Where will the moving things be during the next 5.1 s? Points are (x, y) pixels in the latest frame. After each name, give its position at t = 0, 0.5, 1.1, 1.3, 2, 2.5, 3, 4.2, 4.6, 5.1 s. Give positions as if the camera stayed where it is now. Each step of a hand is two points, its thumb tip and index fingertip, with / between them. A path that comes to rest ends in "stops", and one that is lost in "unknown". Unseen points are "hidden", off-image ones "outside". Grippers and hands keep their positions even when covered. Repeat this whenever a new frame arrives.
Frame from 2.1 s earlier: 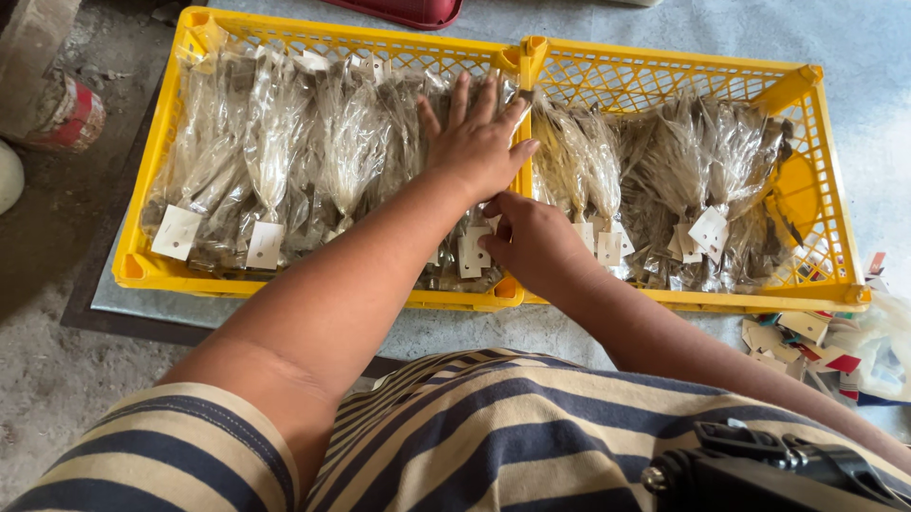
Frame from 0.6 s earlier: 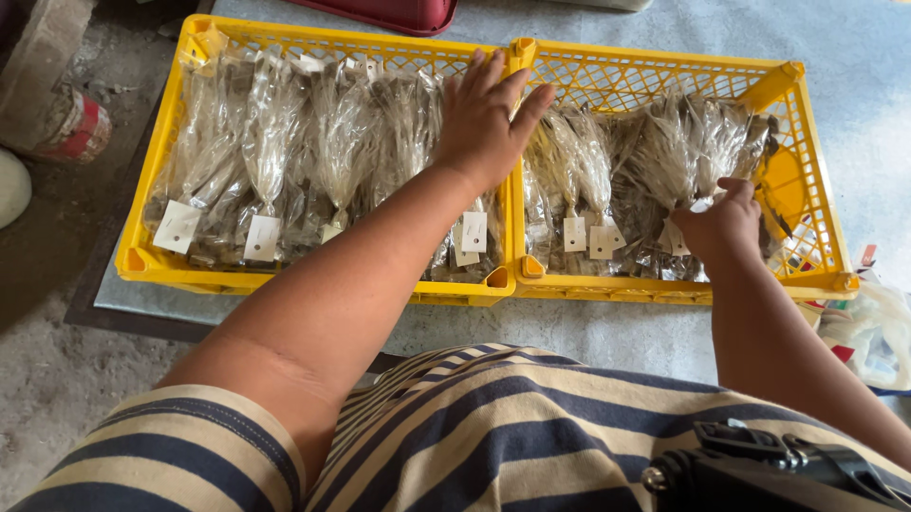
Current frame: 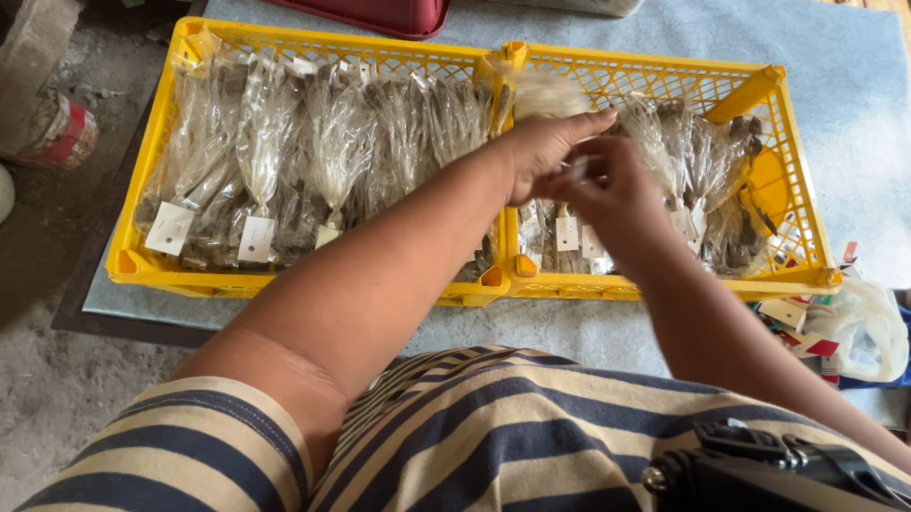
clear plastic packet bundle with tag: (549, 105) (453, 152) (477, 146) (476, 136) stops
clear plastic packet bundle with tag: (573, 167) (573, 167) (573, 167) (573, 167) (568, 169) (564, 118) (538, 122) (471, 149) stops
clear plastic packet bundle with tag: (547, 168) (547, 168) (547, 168) (547, 168) (547, 168) (547, 168) (547, 168) (547, 168) (547, 168) (566, 156)
left hand: (603, 119)/(592, 148) (474, 61)/(451, 43) (511, 141)/(485, 92) (495, 144)/(473, 105) (521, 106)/(491, 61) (602, 127)/(595, 157) (569, 108)/(560, 108) (507, 126)/(485, 74) (481, 160)/(463, 109) (475, 116)/(450, 75)
right hand: (559, 177)/(581, 153) (445, 262)/(455, 210) (445, 256)/(442, 219) (519, 187)/(522, 175) (589, 217)/(610, 199) (573, 175)/(593, 152) (512, 222)/(511, 207) (445, 240)/(430, 207) (428, 282)/(415, 221) (555, 187)/(575, 166)

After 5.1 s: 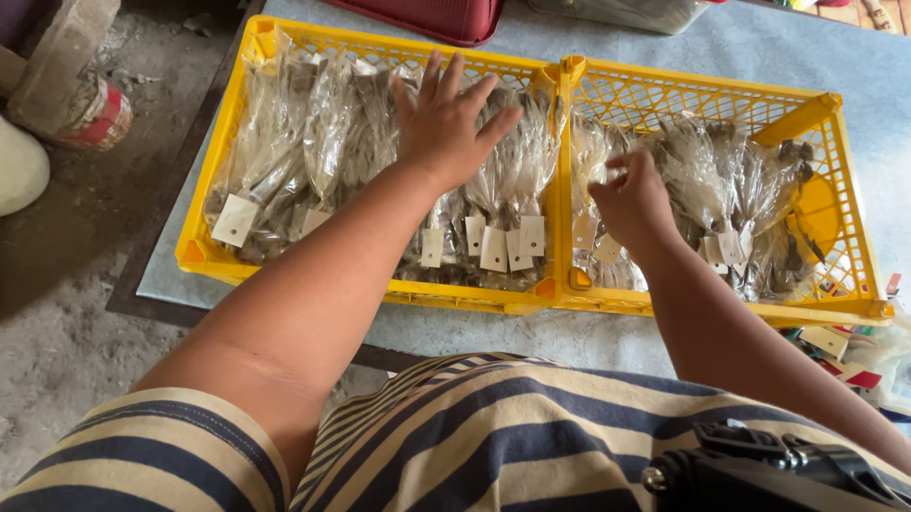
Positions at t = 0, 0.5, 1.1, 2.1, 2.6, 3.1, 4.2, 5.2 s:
clear plastic packet bundle with tag: (612, 159) (601, 145) (493, 128) (426, 198) (380, 135) stops
clear plastic packet bundle with tag: hidden hidden hidden (643, 179) (643, 179) (621, 170) (372, 135) (369, 168)
left hand: (519, 115)/(493, 73) (592, 116)/(589, 133) (533, 82)/(511, 59) (485, 141)/(462, 90) (481, 132)/(447, 73) (533, 91)/(512, 61) (405, 35)/(397, 28) (449, 142)/(434, 97)
right hand: (592, 190)/(613, 169) (604, 175)/(630, 151) (478, 219)/(486, 200) (434, 282)/(416, 245) (549, 175)/(546, 163) (618, 229)/(647, 199) (382, 252)/(378, 213) (404, 261)/(396, 225)

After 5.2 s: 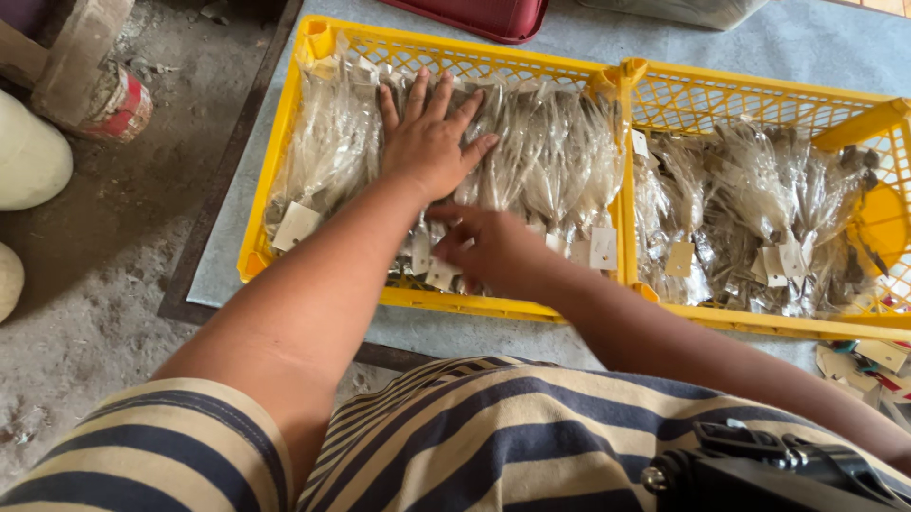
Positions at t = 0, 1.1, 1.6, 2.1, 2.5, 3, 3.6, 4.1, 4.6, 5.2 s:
clear plastic packet bundle with tag: (424, 164) (383, 127) (383, 127) (383, 127) (383, 127) (383, 127) (383, 127) (383, 127) (383, 127) hidden
clear plastic packet bundle with tag: (686, 192) (660, 154) (542, 114) (337, 138) (293, 171) (300, 175) (283, 148) (266, 119) stops
clear plastic packet bundle with tag: (756, 185) (756, 185) (756, 185) (756, 185) (756, 185) (756, 185) (756, 185) (725, 165) (588, 68) (380, 116)
left hand: (493, 137)/(477, 92) (653, 127)/(646, 167) (581, 65)/(575, 80) (380, 11)/(373, 14) (414, 88)/(361, 24) (404, 127)/(384, 77) (373, 51)/(333, 12) (539, 39)/(515, 5) (647, 110)/(634, 141) (410, 0)/outside
right hand: (447, 259)/(439, 221) (672, 155)/(680, 145) (520, 222)/(522, 206) (369, 244)/(366, 232) (336, 251)/(328, 234) (337, 259)/(322, 245) (612, 133)/(611, 114) (722, 219)/(757, 205) (600, 155)/(600, 153) (426, 205)/(428, 176)

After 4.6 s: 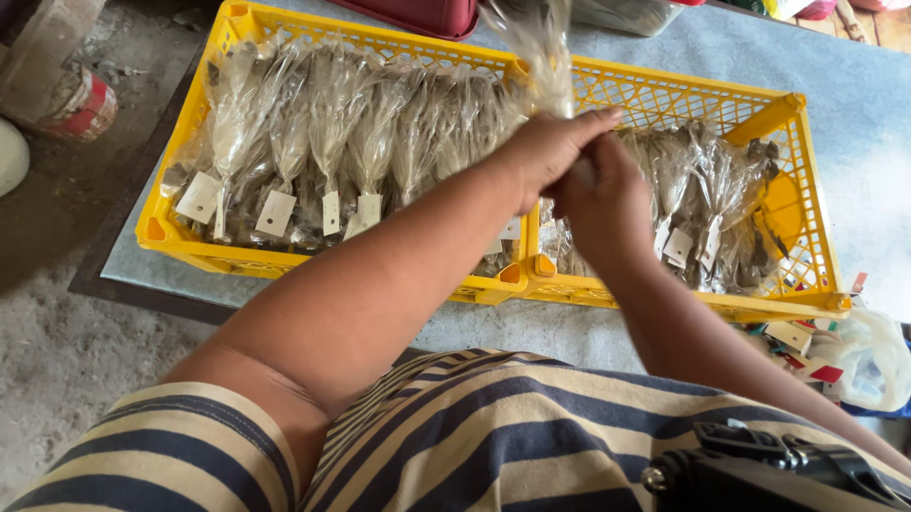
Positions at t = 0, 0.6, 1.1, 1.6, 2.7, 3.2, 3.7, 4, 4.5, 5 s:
clear plastic packet bundle with tag: (547, 78) (341, 123) (286, 133) (279, 163) (249, 117) stops
clear plastic packet bundle with tag: (672, 174) (672, 174) (672, 174) (672, 174) (662, 177) (659, 179) (669, 158) (700, 95) (463, 98) (472, 152)
clear plastic packet bundle with tag: hidden hidden hidden hidden hidden hidden hidden (634, 140) (619, 166) (619, 166)
left hand: (610, 119)/(599, 149) (376, 8)/(361, 6) (369, 9)/outside (411, 129)/(377, 71) (491, 67)/(468, 45) (537, 131)/(531, 110) (540, 118)/(533, 101) (561, 97)/(566, 103) (508, 64)/outside (526, 60)/outside
right hand: (566, 163)/(566, 161) (393, 213)/(395, 184) (311, 249)/(299, 186) (297, 282)/(289, 227) (633, 222)/(674, 192) (631, 230)/(683, 199) (686, 196)/(703, 180) (736, 98)/(765, 79) (467, 173)/(468, 161) (456, 225)/(455, 215)

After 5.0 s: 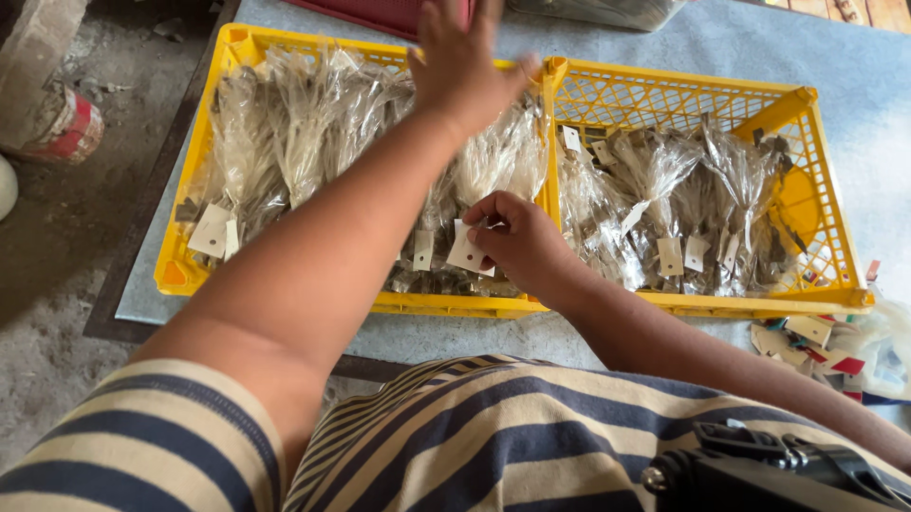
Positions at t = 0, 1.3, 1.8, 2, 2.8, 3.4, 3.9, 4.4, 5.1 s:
clear plastic packet bundle with tag: (491, 164) (431, 158) stops
clear plastic packet bundle with tag: (743, 178) (708, 162) (692, 145) (658, 107) (415, 156) (405, 174) (399, 155) (399, 183) (387, 176)
clear plastic packet bundle with tag: (663, 171) (663, 171) (663, 171) (663, 171) (663, 171) (663, 171) (663, 171) (663, 171) (637, 164)
left hand: (535, 64)/outside (530, 109)/(494, 63) (575, 97)/(561, 82) (608, 89)/(584, 131) (432, 61)/(385, 17) (435, 61)/(396, 21) (383, 66)/(382, 70) (425, 66)/(399, 37) (466, 121)/(432, 74)
right hand: (468, 234)/(467, 224) (686, 210)/(729, 176) (702, 142)/(701, 151) (671, 113)/(666, 118) (407, 251)/(434, 247) (397, 245)/(432, 181) (398, 247)/(418, 203) (427, 234)/(427, 212) (597, 194)/(602, 198)

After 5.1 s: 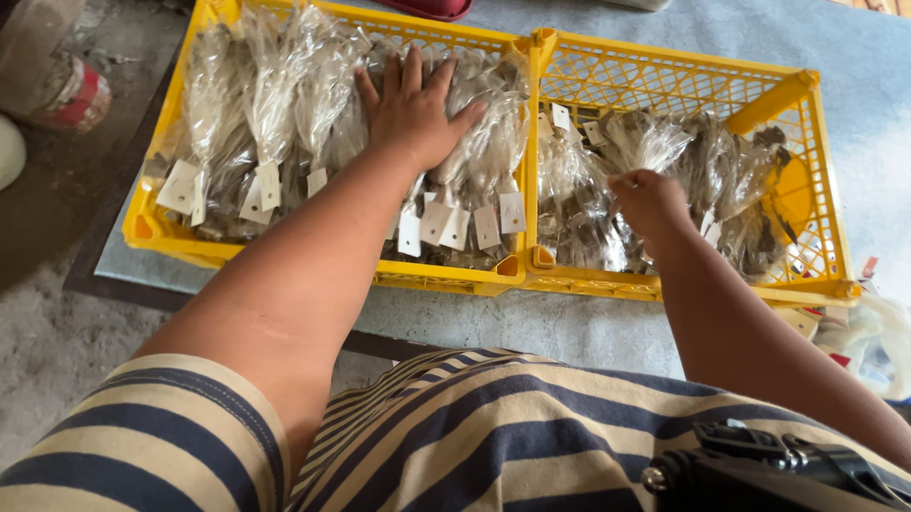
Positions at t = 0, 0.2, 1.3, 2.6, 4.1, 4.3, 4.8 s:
clear plastic packet bundle with tag: (652, 149) (644, 120) (361, 110) (342, 115) (342, 115) (342, 115) hidden
clear plastic packet bundle with tag: hidden hidden (604, 165) (620, 161) (278, 90) (271, 103) (283, 138)
left hand: (481, 101)/(448, 53) (491, 45)/(455, 3) outside (369, 32)/outside (345, 25)/(332, 19) outside (407, 126)/(377, 69)
right hand: (609, 181)/(614, 186) (620, 122)/(615, 131) (352, 227)/(356, 185) (621, 198)/(648, 175) (302, 193)/(280, 162) (293, 214)/(272, 168) (318, 241)/(301, 207)

